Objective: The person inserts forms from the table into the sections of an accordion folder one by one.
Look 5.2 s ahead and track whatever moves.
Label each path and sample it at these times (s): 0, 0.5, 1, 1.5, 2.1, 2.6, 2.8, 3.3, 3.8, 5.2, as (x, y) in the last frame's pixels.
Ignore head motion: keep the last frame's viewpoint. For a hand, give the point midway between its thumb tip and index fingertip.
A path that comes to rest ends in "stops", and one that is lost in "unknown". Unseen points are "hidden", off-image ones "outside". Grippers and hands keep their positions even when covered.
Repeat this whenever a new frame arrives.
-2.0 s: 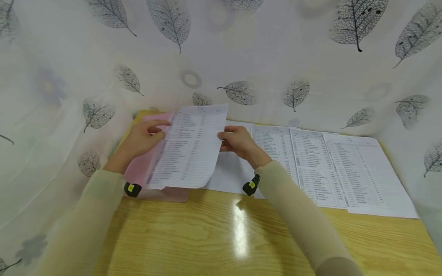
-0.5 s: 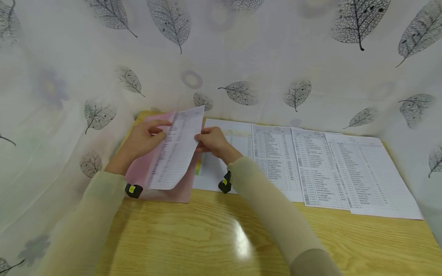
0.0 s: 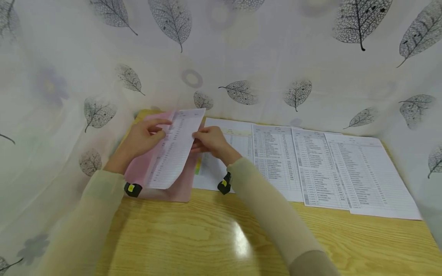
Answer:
right hand: (192, 136) (189, 137) (193, 139) (186, 140) (185, 138) (194, 133) (201, 127) (200, 128) (185, 130) (181, 133)

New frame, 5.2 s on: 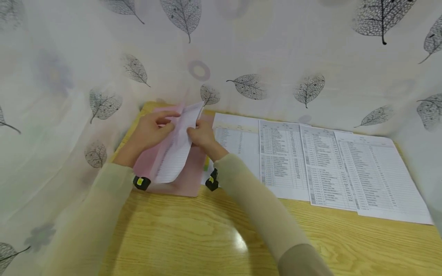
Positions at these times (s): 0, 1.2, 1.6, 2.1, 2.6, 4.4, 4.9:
right hand: (187, 128) (188, 134) (208, 135) (252, 139) (314, 147) unknown

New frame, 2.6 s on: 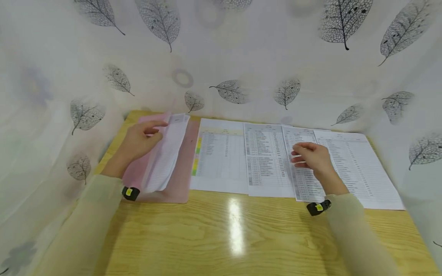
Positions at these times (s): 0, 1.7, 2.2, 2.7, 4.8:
white printed form: (356, 168) hidden hidden (348, 167) (315, 162)

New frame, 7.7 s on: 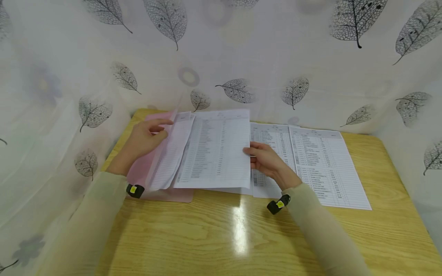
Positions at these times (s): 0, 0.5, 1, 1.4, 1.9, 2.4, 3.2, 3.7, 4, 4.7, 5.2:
white printed form: (215, 148) (206, 151) (200, 150) (191, 152) (188, 153) (187, 153) (184, 154) stops
right hand: (243, 147) (233, 148) (226, 147) (213, 150) (206, 153) (209, 153) (195, 153) (194, 153) stops

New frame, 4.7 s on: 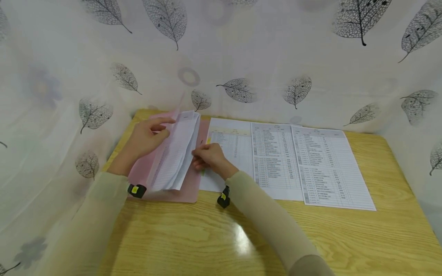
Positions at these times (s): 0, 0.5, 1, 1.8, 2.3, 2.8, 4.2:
right hand: (192, 154) (193, 152) (205, 153) (245, 152) (284, 148) (326, 153) (359, 168)

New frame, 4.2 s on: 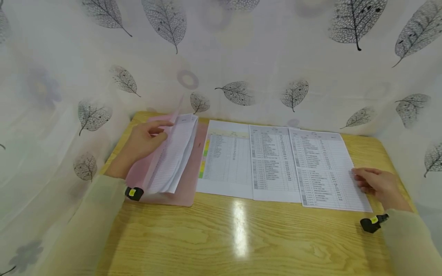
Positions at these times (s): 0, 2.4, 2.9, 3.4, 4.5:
white printed form: (327, 169) (316, 168) (310, 165) (297, 160) (254, 157)
right hand: (355, 170) (339, 170) (336, 164) (324, 160) (280, 155)

